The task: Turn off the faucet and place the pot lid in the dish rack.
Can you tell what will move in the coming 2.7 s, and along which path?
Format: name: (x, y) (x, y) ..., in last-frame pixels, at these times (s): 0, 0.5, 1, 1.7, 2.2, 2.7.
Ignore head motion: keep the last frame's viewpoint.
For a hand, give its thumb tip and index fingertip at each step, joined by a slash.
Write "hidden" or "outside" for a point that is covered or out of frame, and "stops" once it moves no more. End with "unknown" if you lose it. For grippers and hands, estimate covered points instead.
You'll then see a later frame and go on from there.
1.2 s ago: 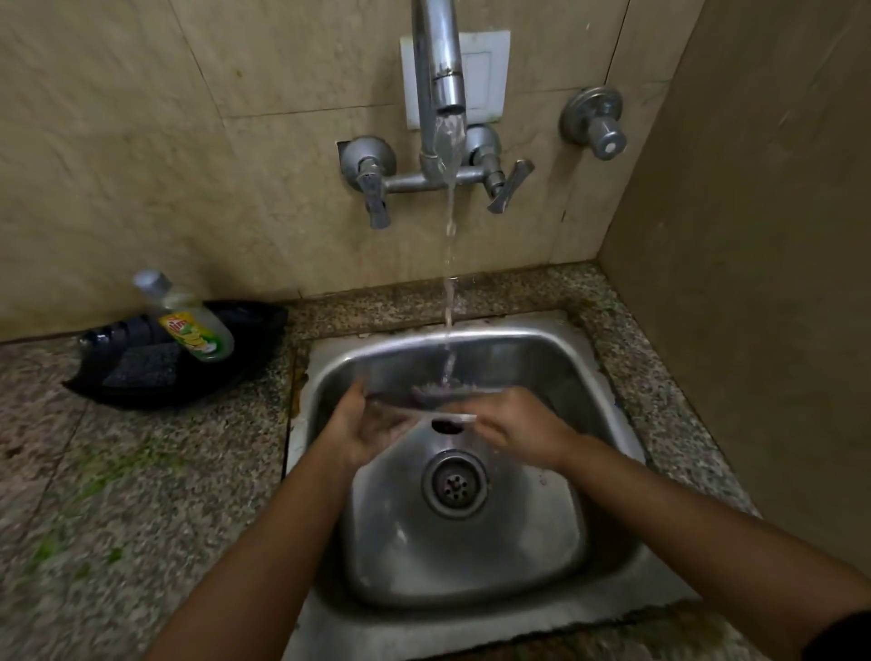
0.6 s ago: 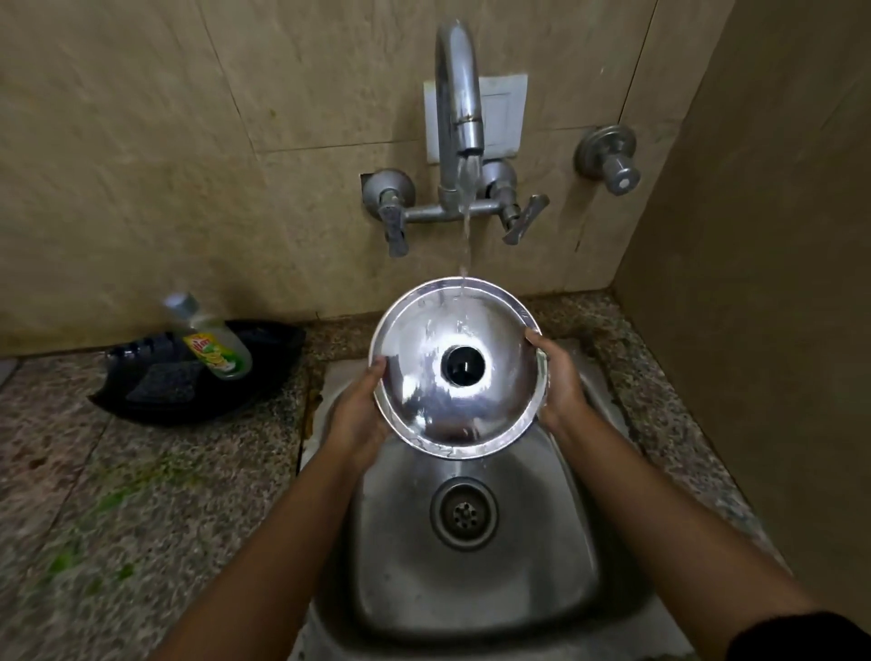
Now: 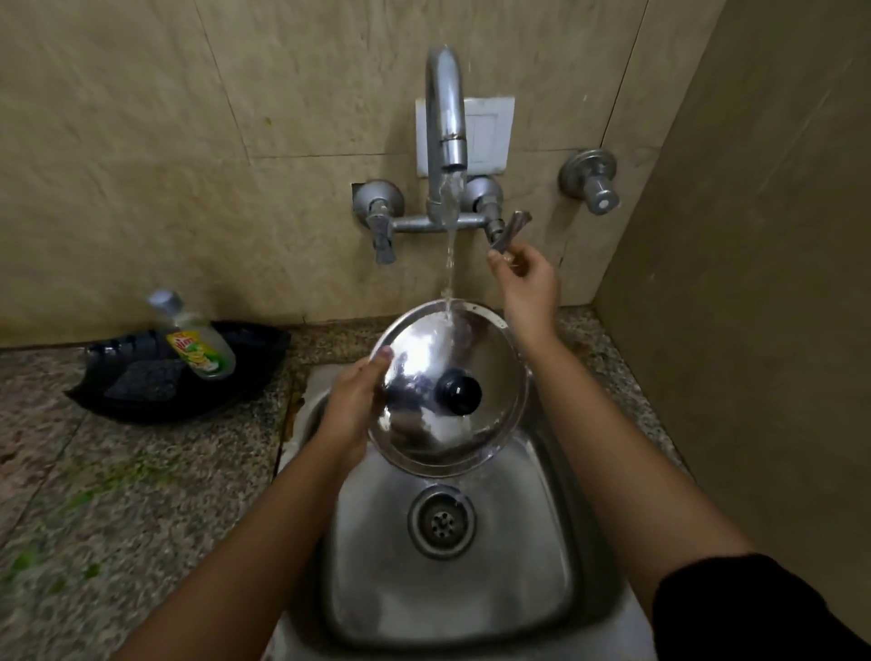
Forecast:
steel pot lid with black knob: (449, 388) (416, 397) (426, 397) (291, 353) outside outside
left hand: (394, 350)/(406, 357) (356, 357)/(374, 370) (332, 397)/(358, 390) (166, 399)/(189, 382) outside outside
right hand: (495, 249)/(494, 255) (495, 263)/(508, 220) (506, 352)/(495, 356) (388, 324)/(371, 325) outside outside

